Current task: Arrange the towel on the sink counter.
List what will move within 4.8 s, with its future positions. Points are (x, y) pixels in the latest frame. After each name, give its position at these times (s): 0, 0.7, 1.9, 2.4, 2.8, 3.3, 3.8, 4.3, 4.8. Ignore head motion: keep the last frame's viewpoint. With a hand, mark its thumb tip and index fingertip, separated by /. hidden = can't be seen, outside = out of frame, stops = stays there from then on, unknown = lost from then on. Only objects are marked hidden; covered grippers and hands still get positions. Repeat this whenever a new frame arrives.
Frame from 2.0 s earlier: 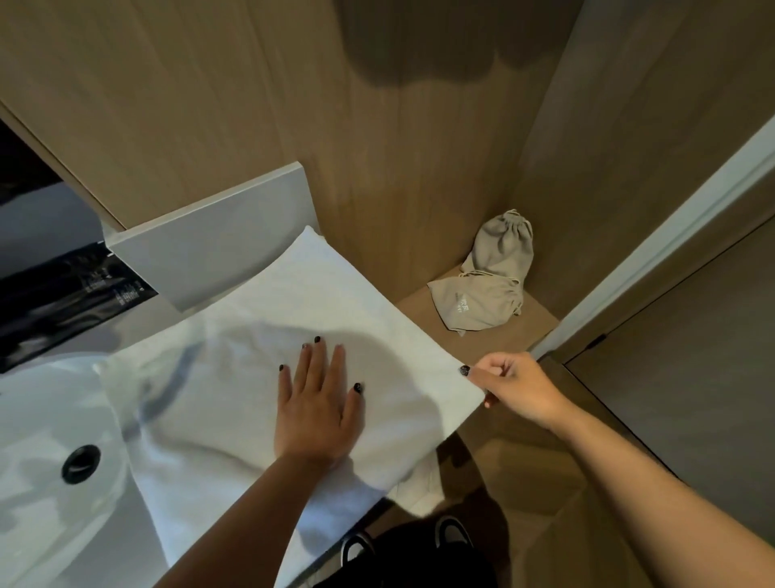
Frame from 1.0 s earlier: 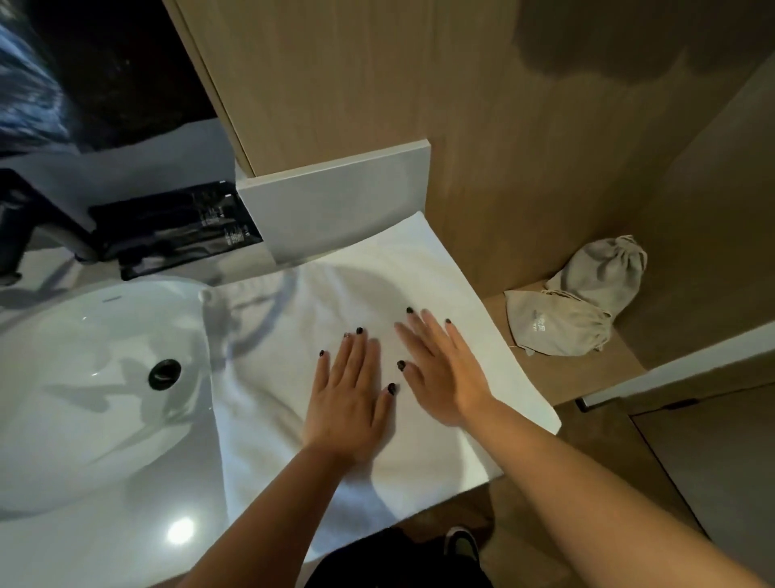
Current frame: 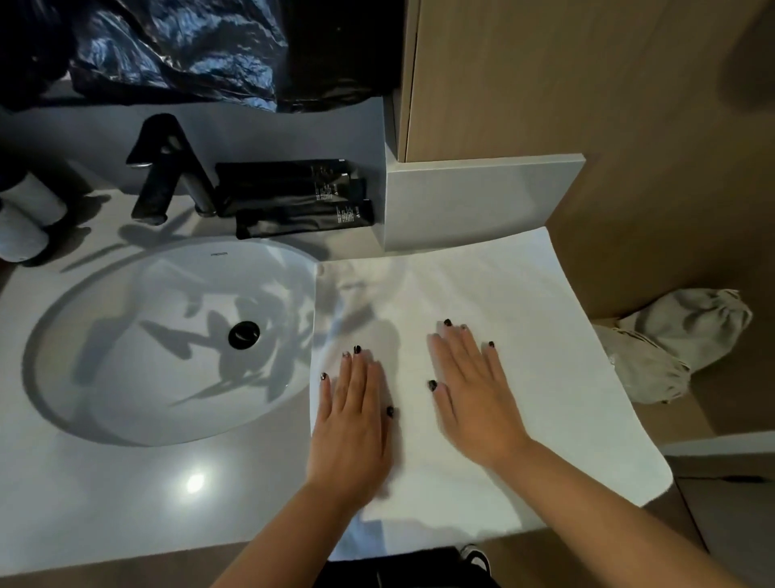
white hand towel: (466, 382) (466, 382) (466, 401) (457, 403) (446, 396) (441, 375) stops
left hand: (386, 411)/(371, 368) (376, 465)/(351, 405) (393, 573)/(392, 555) (331, 574)/(339, 561) (319, 566)/(320, 560) (448, 461)/(415, 408) (428, 462)/(379, 404) (435, 411)/(407, 355) (402, 376)/(359, 329)
right hand: (440, 380)/(437, 339) (493, 415)/(499, 359) (428, 550)/(421, 532) (502, 529)/(510, 521) (623, 513)/(626, 501) (474, 457)/(455, 408) (530, 439)/(535, 377) (465, 392)/(448, 350) (509, 348)/(520, 306)

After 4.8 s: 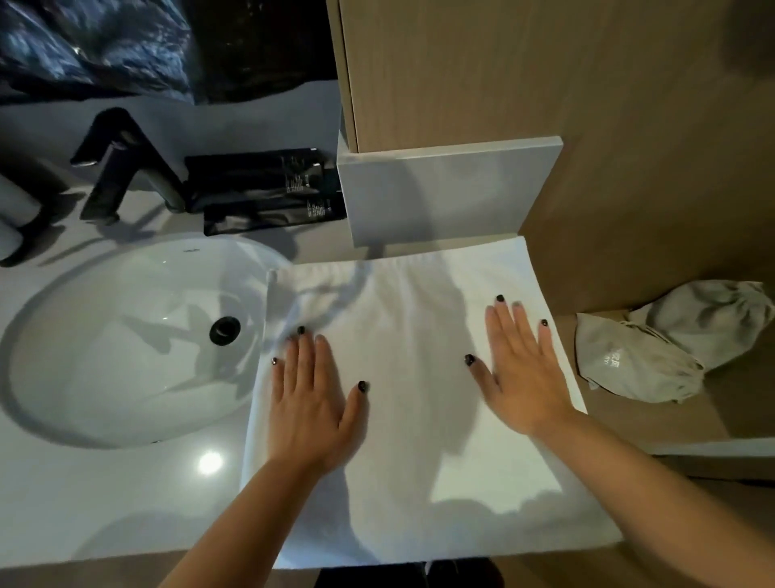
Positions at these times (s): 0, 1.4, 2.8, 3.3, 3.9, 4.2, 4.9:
white hand towel: (412, 382) (412, 382) (410, 411) (407, 424) (406, 464) (393, 481) (399, 376)
left hand: (357, 382)/(317, 332) (335, 288)/(321, 250) (304, 528)/(245, 519) (283, 561)/(256, 563) outside outside (204, 332)/(211, 352)
right hand: (476, 353)/(494, 306) (450, 270)/(492, 237) (582, 494)/(576, 505) (613, 540)/(622, 531) outside/(628, 579) outside/(648, 566) (577, 311)/(569, 311)

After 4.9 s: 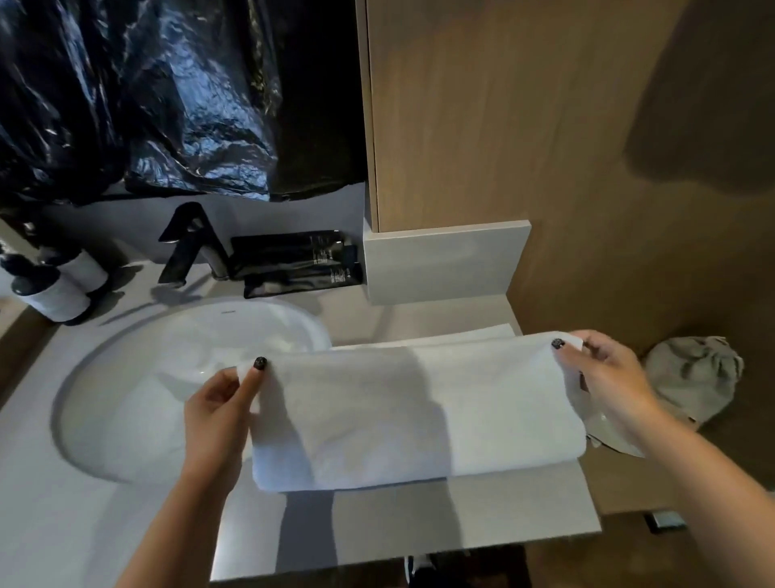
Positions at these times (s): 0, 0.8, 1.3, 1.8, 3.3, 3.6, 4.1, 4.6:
left hand: (261, 365)/(264, 382) (301, 367)/(279, 346) (291, 375)/(275, 362) (389, 369)/(379, 338) (339, 456)/(317, 417) (355, 395)/(338, 354) (341, 407)/(316, 365) (386, 396)/(381, 353)
right hand: (556, 346)/(550, 348) (508, 331)/(510, 336) (506, 329)/(504, 329) (403, 373)/(397, 345) (432, 422)/(438, 375) (397, 433)/(400, 393) (473, 422)/(490, 374) (413, 391)/(417, 352)

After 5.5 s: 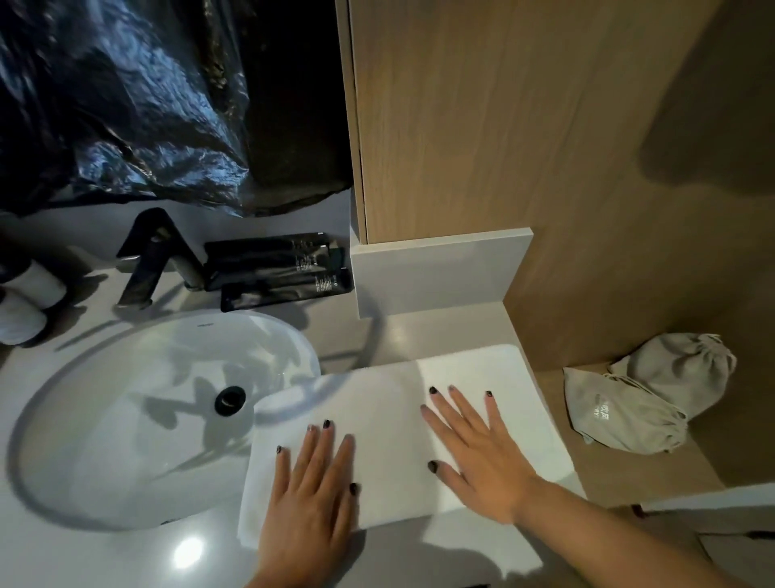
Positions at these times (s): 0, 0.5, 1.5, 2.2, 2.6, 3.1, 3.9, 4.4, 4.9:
white hand towel: (406, 439) (417, 506) outside (416, 442) (414, 445) (409, 435) (413, 419) (417, 435) (428, 454)
left hand: (349, 492)/(347, 438) outside/(348, 517) outside (351, 402)/(342, 365) (375, 452)/(367, 396) (333, 407)/(329, 360) (292, 409)/(279, 395) (269, 422)/(286, 417) (302, 465)/(286, 471)
right hand: (432, 457)/(427, 409) (445, 581)/(445, 487) (643, 577)/(644, 559) (482, 371)/(464, 340) (435, 433)/(431, 382) (463, 382)/(438, 344) (518, 368)/(520, 354) (516, 386)/(516, 378) (528, 397)/(558, 373)

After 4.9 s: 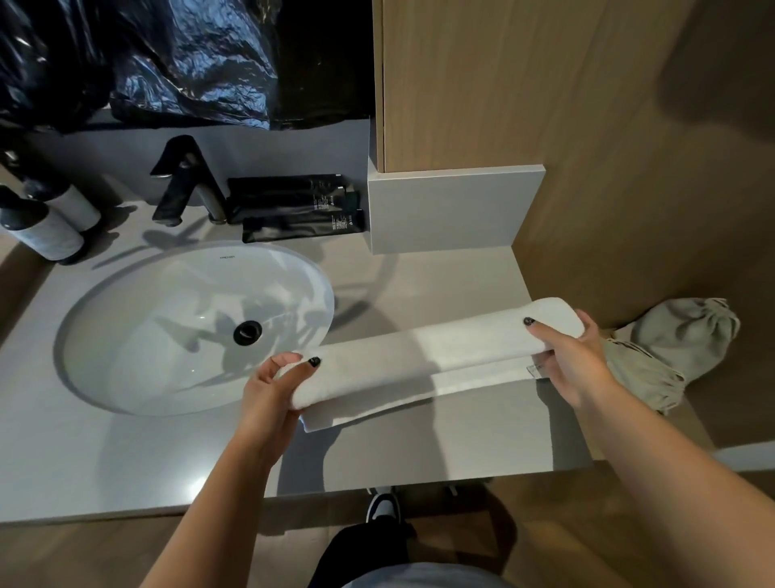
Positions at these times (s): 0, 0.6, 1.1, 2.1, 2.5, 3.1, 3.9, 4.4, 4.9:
white hand towel: (430, 361) (436, 368) (438, 365) (437, 361) (437, 356) (436, 355) (436, 355) (445, 353) (522, 325)
left hand: (316, 366)/(302, 368) (325, 386)/(292, 358) (376, 379)/(387, 337) (431, 371)/(442, 332) (456, 381)/(470, 339) (431, 382)/(435, 332) (372, 380)/(382, 329) (485, 347)/(479, 309) (552, 281)/(531, 257)
right hand: (527, 323)/(558, 306) (539, 347)/(558, 336) (537, 345)/(555, 332) (541, 349)/(560, 343) (549, 354)/(575, 315) (482, 348)/(501, 312) (506, 328)/(540, 310) (529, 323)/(553, 291) (628, 189)/(691, 110)

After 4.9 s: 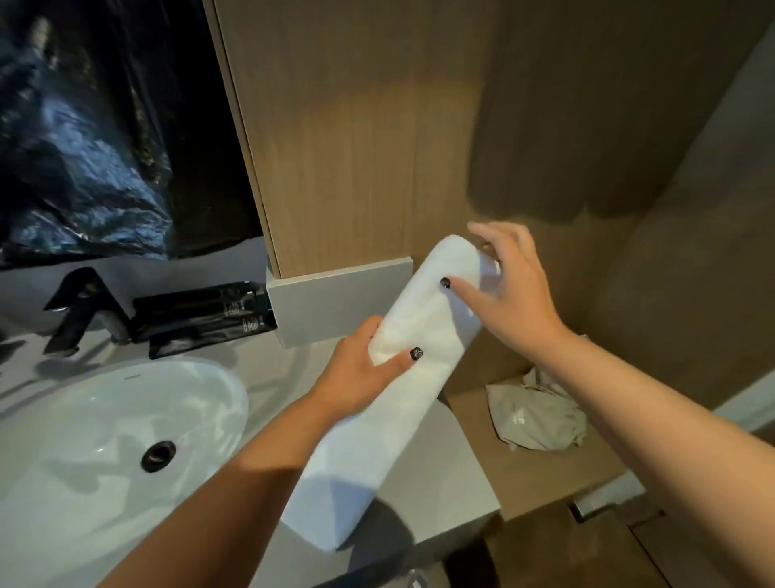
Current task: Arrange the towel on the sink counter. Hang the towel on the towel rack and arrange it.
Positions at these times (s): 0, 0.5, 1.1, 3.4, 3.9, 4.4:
white hand towel: (381, 390) (490, 332) hidden hidden hidden hidden
left hand: (415, 349)/(399, 333) (497, 222)/(459, 190) unknown
right hand: (442, 277)/(465, 225) (551, 179)/(500, 199) unknown

